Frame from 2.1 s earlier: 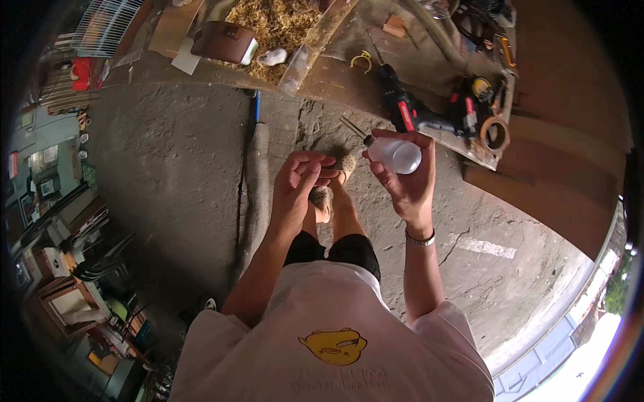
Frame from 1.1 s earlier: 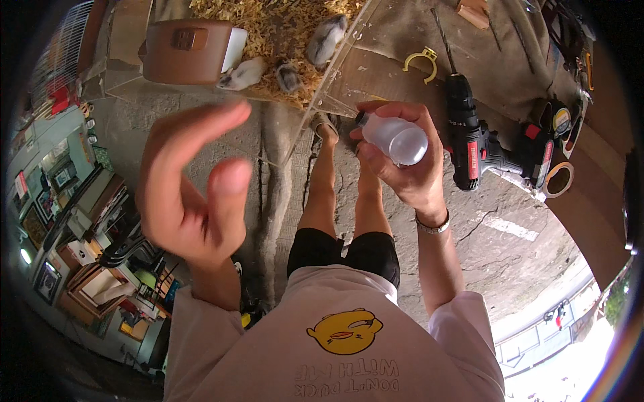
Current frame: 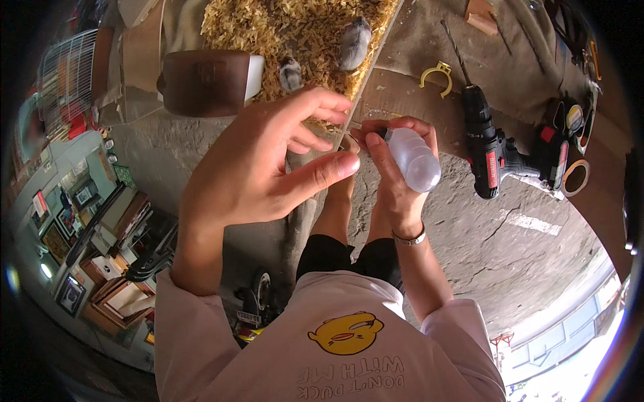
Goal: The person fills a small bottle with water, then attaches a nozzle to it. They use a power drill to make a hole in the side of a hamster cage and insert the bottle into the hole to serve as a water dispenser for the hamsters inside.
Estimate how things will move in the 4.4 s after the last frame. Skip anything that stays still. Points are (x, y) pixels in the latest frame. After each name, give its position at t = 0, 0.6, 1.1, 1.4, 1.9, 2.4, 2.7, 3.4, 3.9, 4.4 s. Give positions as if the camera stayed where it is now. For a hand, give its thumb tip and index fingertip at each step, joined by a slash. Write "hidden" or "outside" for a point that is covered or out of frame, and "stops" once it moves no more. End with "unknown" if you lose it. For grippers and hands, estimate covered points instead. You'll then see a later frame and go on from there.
small clear water bottle with metal nozzle: (412, 158) (410, 157) (408, 157) (410, 158) (435, 173) (498, 213) (528, 207) (532, 95) (531, 81) (531, 81)
left hand: (352, 160)/(344, 104) (344, 164)/(346, 104) (344, 163)/(346, 105) (343, 162)/(348, 105) (339, 164)/(335, 91) (423, 225)/(423, 187) (482, 182)/(477, 149) (467, 168)/(460, 148) (390, 190)/(385, 174) (338, 199)/(337, 162)
right hand: (372, 137)/(391, 124) (371, 134)/(389, 126) (369, 135)/(387, 128) (370, 135)/(388, 127) (398, 147)/(417, 139) (459, 192)/(481, 176) (491, 186)/(509, 168) (527, 90)/(521, 84) (526, 104)/(544, 92) (509, 170)/(510, 124)

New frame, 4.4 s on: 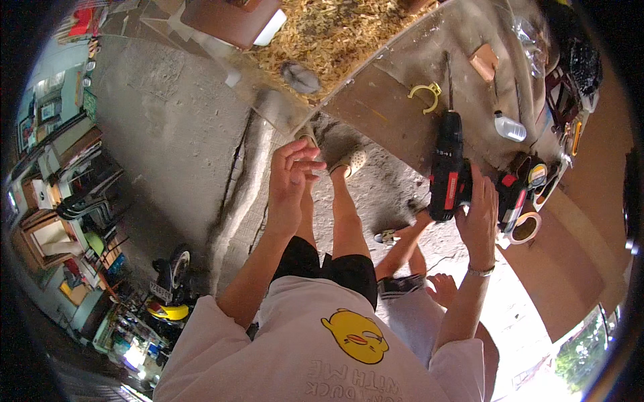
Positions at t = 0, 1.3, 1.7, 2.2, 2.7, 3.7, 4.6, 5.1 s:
black and red cordless drill: (449, 173) (460, 233) (455, 232) (442, 219) (427, 215) (426, 214) (428, 212) (427, 205)
left hand: (297, 170)/(304, 142) (264, 66)/(197, 61) (221, 51)/(191, 44) (325, 37)/(306, 30) (353, 59)/(345, 59) (345, 62)/(337, 57) (353, 68)/(344, 64) (350, 67)/(342, 60)
right hand: (462, 204)/(476, 162) (438, 258)/(457, 245) (440, 244)/(448, 224) (441, 238)/(446, 206) (425, 241)/(430, 202) (410, 262)/(423, 208) (407, 253)/(421, 204) (408, 250)/(417, 202)

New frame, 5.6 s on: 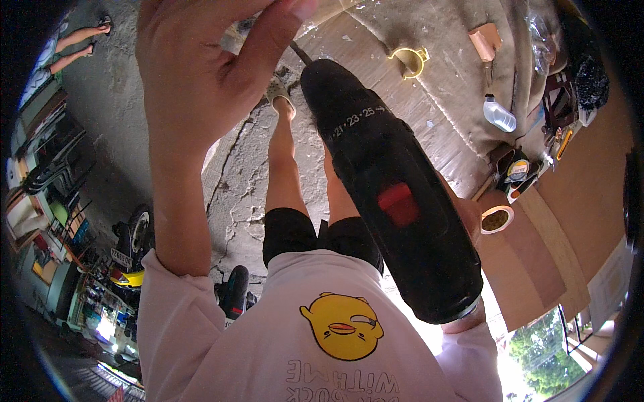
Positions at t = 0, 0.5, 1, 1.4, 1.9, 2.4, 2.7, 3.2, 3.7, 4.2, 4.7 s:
black and red cordless drill: (395, 191) (405, 201) (395, 197) (420, 207) (436, 214) (442, 214) (441, 211) (455, 210) (468, 218) (456, 195) (460, 201)
left hand: (329, 2)/outside (322, 2)/outside (309, 2)/(286, 1) (318, 28)/outside (340, 60)/(151, 24) (342, 58)/(151, 22) (342, 58)/(155, 24) (328, 37)/(153, 25) (338, 38)/(164, 18) (338, 43)/(169, 17) (332, 43)/(176, 16)
right hand: (364, 234)/(387, 181) (369, 244)/(394, 193) (366, 234)/(387, 181) (421, 204)/(404, 199) (436, 207)/(416, 207) (444, 207)/(424, 209) (465, 212)/(421, 212) (477, 213)/(438, 203) (474, 221)/(455, 202) (469, 211)/(450, 195) (472, 210)/(445, 200)

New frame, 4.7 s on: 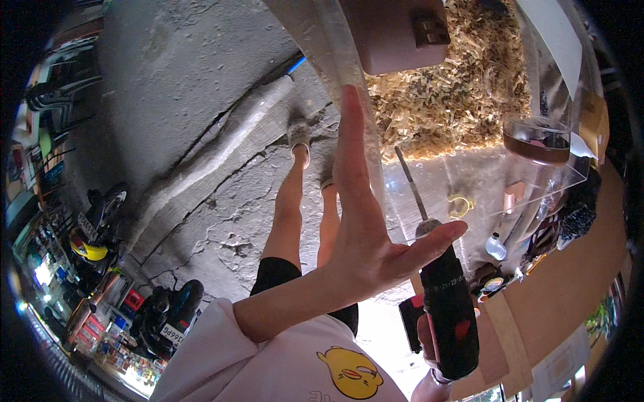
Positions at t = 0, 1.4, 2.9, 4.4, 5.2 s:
black and red cordless drill: (449, 305) (446, 289) (456, 299) (447, 323) (442, 306)
left hand: (459, 237)/(351, 106) (459, 237)/(351, 106) (456, 232)/(342, 101) (465, 237)/(365, 96) (455, 226)/(345, 100)
right hand: (457, 314)/(436, 300) (409, 318)/(439, 287) (413, 322)/(425, 312) (400, 346)/(419, 323) (416, 320)/(425, 299)

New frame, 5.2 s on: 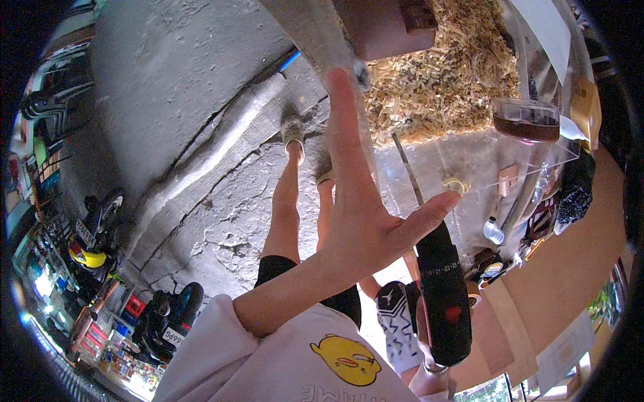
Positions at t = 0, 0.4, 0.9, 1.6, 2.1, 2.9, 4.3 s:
black and red cordless drill: (443, 291) (447, 282) (458, 286) (449, 292) (450, 273) (433, 292) (469, 279)
right hand: (418, 306)/(425, 286) (417, 305)/(423, 291) (417, 321)/(421, 297) (411, 311)/(428, 292) (417, 293)/(420, 288) (447, 301)/(420, 283) (429, 308)/(435, 295)

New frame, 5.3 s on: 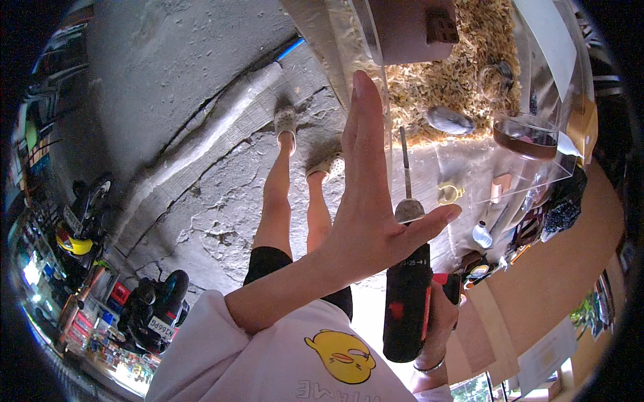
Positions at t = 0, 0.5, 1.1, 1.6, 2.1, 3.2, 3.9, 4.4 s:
black and red cordless drill: (409, 289) (404, 294) (409, 282) (438, 280) (442, 275) (417, 282) (388, 320) (399, 273)
left hand: (453, 215)/(373, 87) (459, 216)/(369, 83) (458, 214)/(370, 82) (456, 215)/(374, 84) (455, 216)/(373, 82) (453, 212)/(364, 79) (390, 188)/(286, 71) (435, 255)/(431, 133)
right hand: (397, 302)/(415, 281) (402, 304)/(413, 285) (407, 290)/(413, 276) (424, 292)/(421, 284) (423, 285)/(421, 277) (442, 287)/(416, 273) (383, 324)/(398, 303) (394, 289)/(429, 273)

